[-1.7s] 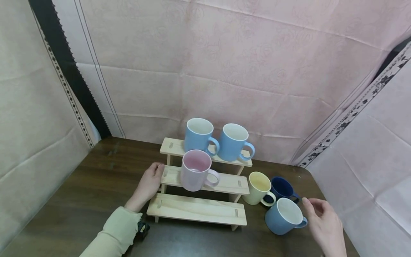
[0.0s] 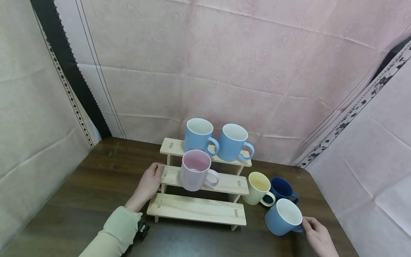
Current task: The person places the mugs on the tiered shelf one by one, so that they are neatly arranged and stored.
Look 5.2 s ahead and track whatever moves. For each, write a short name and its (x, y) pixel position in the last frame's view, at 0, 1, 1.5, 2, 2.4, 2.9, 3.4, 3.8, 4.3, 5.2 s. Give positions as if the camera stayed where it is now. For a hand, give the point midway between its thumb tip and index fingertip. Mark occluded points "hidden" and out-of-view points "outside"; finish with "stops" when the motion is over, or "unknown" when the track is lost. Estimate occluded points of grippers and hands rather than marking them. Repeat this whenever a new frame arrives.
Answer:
light blue mug: (283, 217) (285, 220) (285, 220) (284, 219) (286, 215) (284, 205) (268, 190) (249, 181) (237, 177) (232, 175)
right hand: (301, 216) (297, 230) (296, 232) (293, 229) (296, 226) (298, 216) (281, 199) (263, 187) (250, 180) (244, 178)

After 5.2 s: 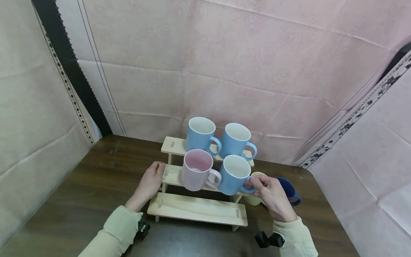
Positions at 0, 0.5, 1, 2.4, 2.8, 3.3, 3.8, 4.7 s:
pale yellow mug: (256, 191) (256, 191) (256, 191) (256, 191) (265, 193) (264, 194) (263, 195) (266, 201)
right hand: (247, 179) (246, 177) (253, 174) (275, 192) (271, 195) (271, 198) (264, 199) (266, 203)

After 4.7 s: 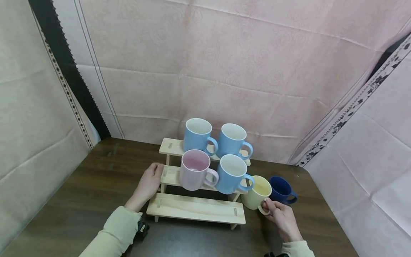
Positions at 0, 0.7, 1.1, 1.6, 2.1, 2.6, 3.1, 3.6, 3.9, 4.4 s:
pale yellow mug: (257, 193) (261, 198) (267, 203) (270, 208) (266, 212) (242, 215) (212, 212) (193, 209) (189, 207) (189, 206)
right hand: (263, 202) (270, 207) (277, 213) (281, 219) (278, 224) (256, 226) (227, 220) (207, 215) (202, 213) (201, 211)

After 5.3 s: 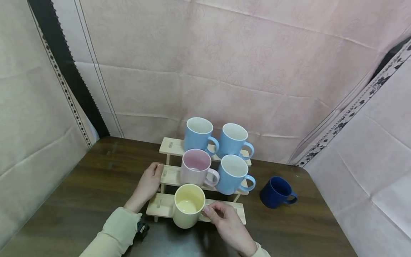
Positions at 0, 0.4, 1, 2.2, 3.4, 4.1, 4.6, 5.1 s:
right hand: (202, 209) (201, 210) (211, 207) (295, 183) (288, 184) (292, 192) (290, 199) (286, 205)

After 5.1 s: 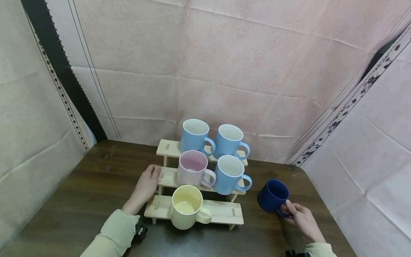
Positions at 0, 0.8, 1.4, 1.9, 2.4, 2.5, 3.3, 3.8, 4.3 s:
dark blue mug: (273, 196) (272, 201) (272, 206) (268, 209) (258, 211) (254, 212) (233, 209) (232, 210) hidden
right hand: (283, 204) (283, 210) (284, 215) (281, 217) (273, 220) (269, 220) (250, 216) (248, 216) unknown

